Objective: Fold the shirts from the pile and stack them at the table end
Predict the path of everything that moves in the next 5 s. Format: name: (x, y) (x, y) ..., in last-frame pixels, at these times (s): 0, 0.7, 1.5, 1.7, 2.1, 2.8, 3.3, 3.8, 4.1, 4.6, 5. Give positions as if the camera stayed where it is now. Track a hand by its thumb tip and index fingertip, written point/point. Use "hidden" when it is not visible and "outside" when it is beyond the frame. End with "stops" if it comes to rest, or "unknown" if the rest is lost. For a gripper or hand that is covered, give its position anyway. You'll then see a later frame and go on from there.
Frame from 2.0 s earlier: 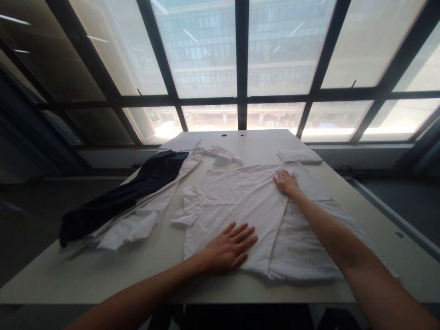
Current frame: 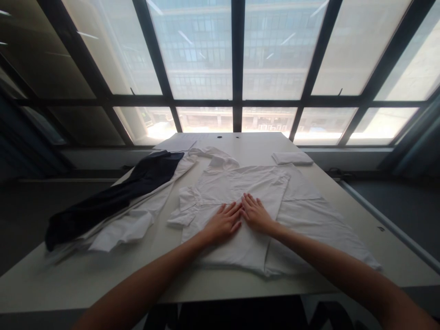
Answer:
left hand: (242, 224)/(246, 209) (241, 224)/(245, 209) (241, 225)/(245, 210) (241, 227)/(244, 212) (228, 244)/(235, 224) (268, 257)/(273, 230) unknown
right hand: (242, 211)/(242, 198) (270, 179)/(277, 175) (270, 174)/(276, 170) (270, 174)/(276, 170) (270, 174)/(276, 170) (270, 174)/(276, 170) (264, 179)/(269, 172) (280, 209)/(281, 197) (303, 206)/(307, 196) (316, 202)/(325, 194) (273, 232)/(272, 215)

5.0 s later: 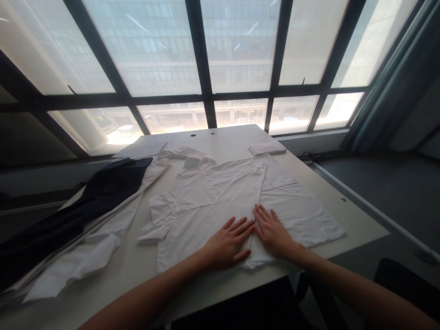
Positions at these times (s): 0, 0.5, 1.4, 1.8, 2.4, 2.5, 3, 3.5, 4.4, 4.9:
right hand: (255, 225)/(253, 209) (302, 213)/(303, 200) (263, 231)/(262, 213) (303, 213)/(304, 201) (246, 227)/(243, 210) (241, 231)/(237, 215) (242, 234)/(240, 215) stops

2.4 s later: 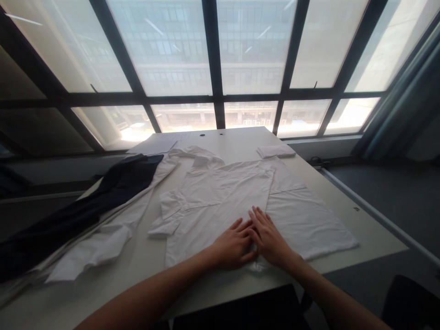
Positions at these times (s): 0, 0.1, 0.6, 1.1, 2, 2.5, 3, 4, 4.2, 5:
left hand: (258, 256)/(265, 231) (259, 257)/(265, 231) (234, 246)/(246, 221) (215, 235)/(223, 218) (229, 221)/(229, 203) (230, 217)/(229, 202) stops
right hand: (253, 228)/(250, 212) (248, 233)/(244, 216) (248, 236)/(247, 216) (249, 236)/(248, 217) (250, 236)/(248, 217) (250, 237)/(248, 219) (240, 202)/(238, 191) (258, 183)/(261, 176) (258, 183)/(261, 176) (274, 183)/(277, 175)

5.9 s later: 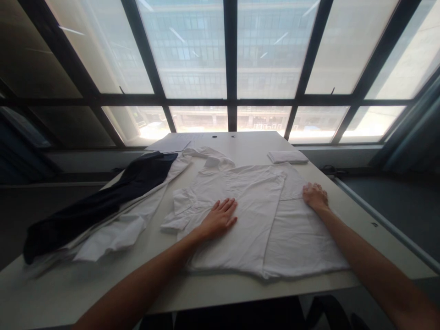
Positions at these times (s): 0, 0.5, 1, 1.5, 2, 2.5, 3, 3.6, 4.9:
right hand: (306, 186)/(308, 185) (295, 189)/(294, 183) (297, 188)/(299, 183) (299, 189)/(300, 185) (288, 191)/(287, 184) (289, 190)/(288, 184) (290, 190)/(288, 185) (290, 191)/(289, 185) (294, 189)/(293, 184)

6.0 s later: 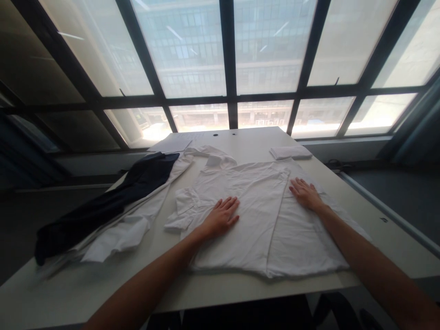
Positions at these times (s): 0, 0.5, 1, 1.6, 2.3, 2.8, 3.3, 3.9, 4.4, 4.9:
right hand: (291, 187)/(291, 181) (300, 182)/(304, 174) (279, 195)/(274, 186) (288, 187)/(289, 181) (280, 194)/(276, 185) (280, 193)/(276, 186) (282, 191)/(279, 183) (286, 188)/(287, 181) stops

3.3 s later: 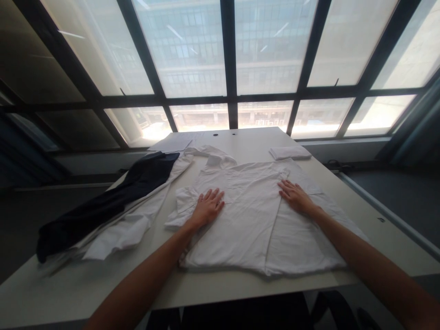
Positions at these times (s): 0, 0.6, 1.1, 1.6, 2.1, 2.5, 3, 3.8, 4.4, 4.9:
white long-sleeved shirt: (262, 213) (262, 213) (262, 213) (262, 213) (260, 210) (259, 208) (258, 207) (260, 206) (258, 204) (259, 208)
left hand: (223, 202)/(223, 193) (222, 201)/(219, 191) (212, 184)/(208, 178) (212, 161)/(208, 159) unknown

